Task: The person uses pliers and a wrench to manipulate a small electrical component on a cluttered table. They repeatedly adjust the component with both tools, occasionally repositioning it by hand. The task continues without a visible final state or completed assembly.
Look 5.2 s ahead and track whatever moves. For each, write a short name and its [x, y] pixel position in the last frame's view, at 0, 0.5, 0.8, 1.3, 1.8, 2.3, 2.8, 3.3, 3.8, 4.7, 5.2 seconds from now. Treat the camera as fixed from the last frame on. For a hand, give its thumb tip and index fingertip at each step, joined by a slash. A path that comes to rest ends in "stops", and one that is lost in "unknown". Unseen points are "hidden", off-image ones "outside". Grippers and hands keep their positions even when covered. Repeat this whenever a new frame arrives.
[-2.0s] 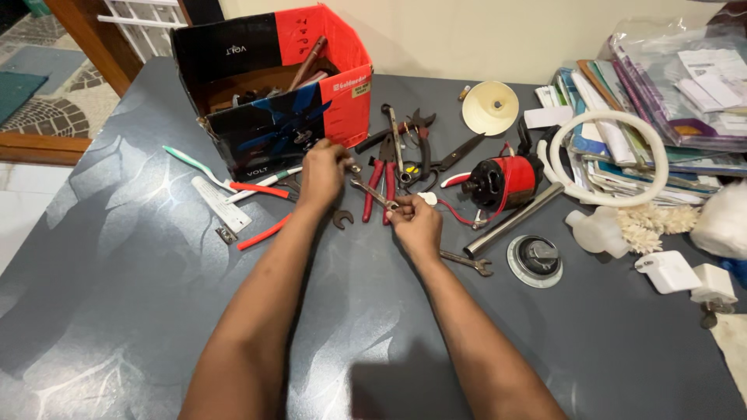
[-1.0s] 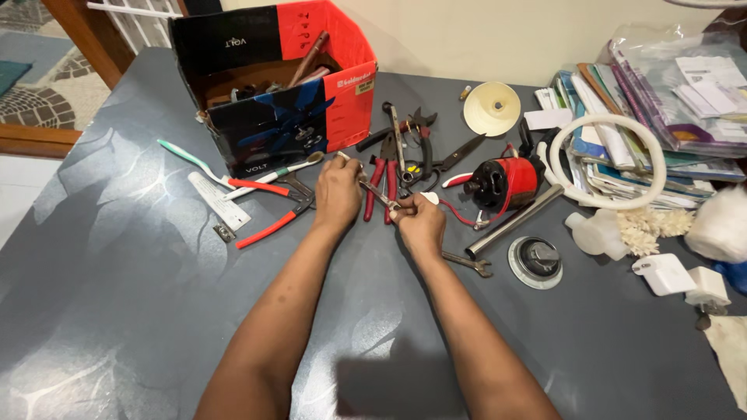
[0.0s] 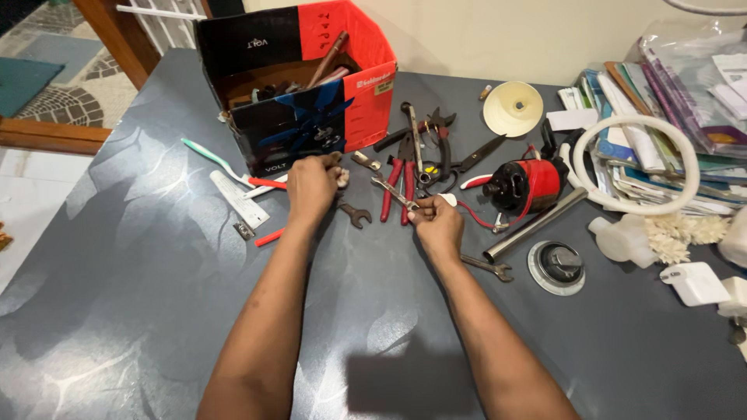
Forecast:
orange-handled pliers: [280, 187] [296, 192] [304, 185] [372, 190] [342, 182] [352, 174] [355, 181] stops
left hand: [338, 170]/[335, 162] [315, 216]/[301, 204] [331, 206]/[315, 199] [389, 215]/[376, 203] [366, 180]/[365, 169] [375, 178]/[360, 177] [380, 188]/[359, 194] [381, 191]/[363, 194] [384, 189]/[363, 192] [383, 191]/[365, 188] [376, 190]/[358, 184]
right hand: [410, 213]/[418, 205] [410, 204]/[420, 200] [412, 198]/[424, 186] [408, 200]/[409, 197] [410, 201]/[423, 189] [416, 211]/[416, 201] [417, 204]/[414, 198] [412, 202]/[411, 195] stops

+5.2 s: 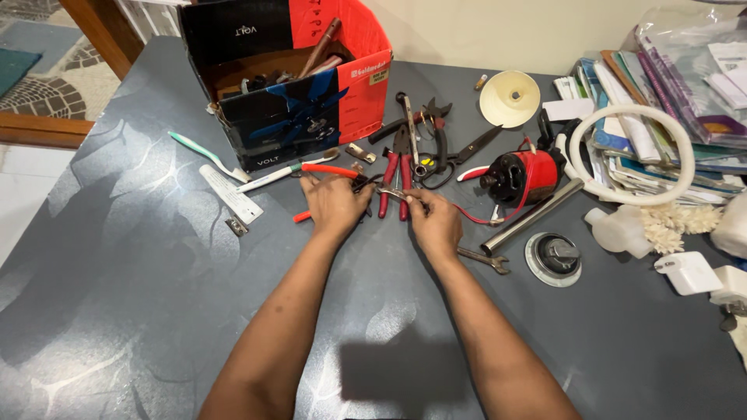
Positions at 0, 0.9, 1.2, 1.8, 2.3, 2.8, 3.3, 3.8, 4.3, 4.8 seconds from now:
left hand: [373, 184]/[354, 179] [378, 189]/[360, 183] [379, 188]/[359, 192] [380, 184]/[362, 178] [377, 182]/[369, 176] [376, 182]/[364, 179] [380, 187]/[363, 188] [373, 177]/[357, 179] [381, 183]/[363, 186] [380, 181]/[359, 185]

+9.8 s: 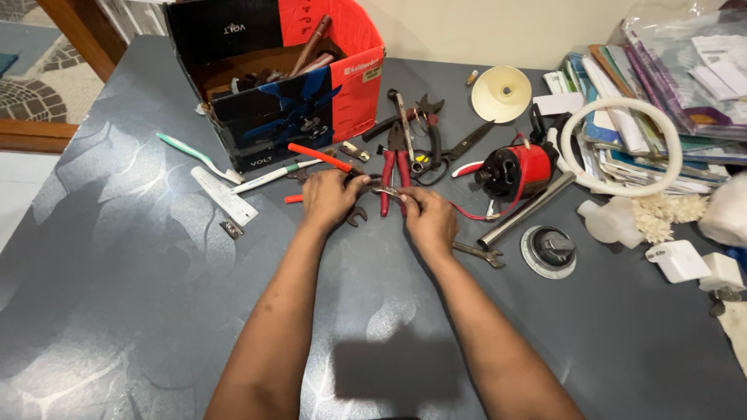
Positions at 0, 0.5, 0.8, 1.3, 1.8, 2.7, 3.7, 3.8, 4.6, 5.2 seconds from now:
orange-handled pliers: [344, 171] [340, 172] [346, 175] [351, 177] [359, 181] [361, 180] [358, 180] [353, 178] [347, 177] [355, 182]

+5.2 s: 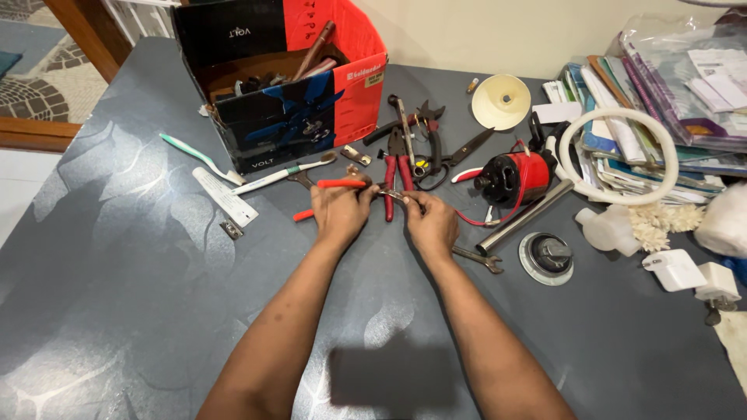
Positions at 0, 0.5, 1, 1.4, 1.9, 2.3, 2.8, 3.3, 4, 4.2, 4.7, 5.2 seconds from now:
orange-handled pliers: [356, 186] [359, 187] [362, 188] [360, 183] [359, 178] [356, 180] [355, 181] [356, 181] [357, 180] [359, 182] [367, 185] [301, 189]
left hand: [374, 186]/[366, 185] [378, 186]/[370, 186] [380, 188]/[372, 185] [375, 181]/[368, 176] [377, 178]/[368, 177] [377, 180]/[370, 178] [378, 180]/[370, 179] [377, 179]/[369, 177] [380, 178]/[371, 179] [381, 181]/[373, 181] [377, 181]/[367, 181] [312, 174]/[301, 204]

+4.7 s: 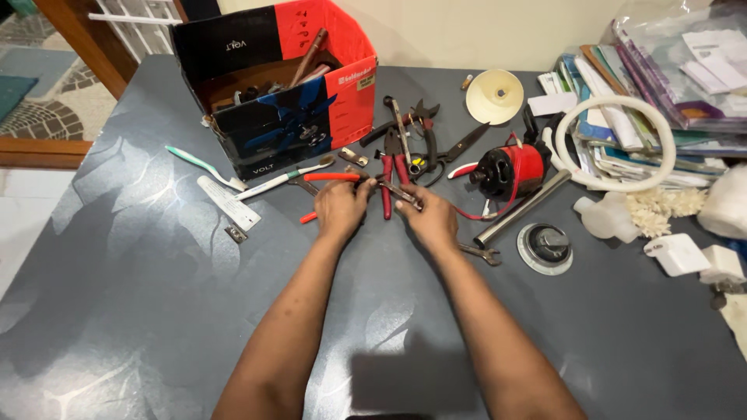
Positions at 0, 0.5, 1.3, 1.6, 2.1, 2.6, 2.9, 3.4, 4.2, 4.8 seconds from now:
orange-handled pliers: [351, 181] [293, 190] [299, 210] stops
left hand: [373, 182]/[364, 182] [311, 178]/[302, 208] [347, 174]/[356, 166] [391, 186]/[392, 178] [381, 174]/[382, 169] [373, 176]/[373, 172] [369, 175]/[370, 170] [387, 181]/[388, 174] [392, 183]/[394, 178] [369, 172]/[371, 165]

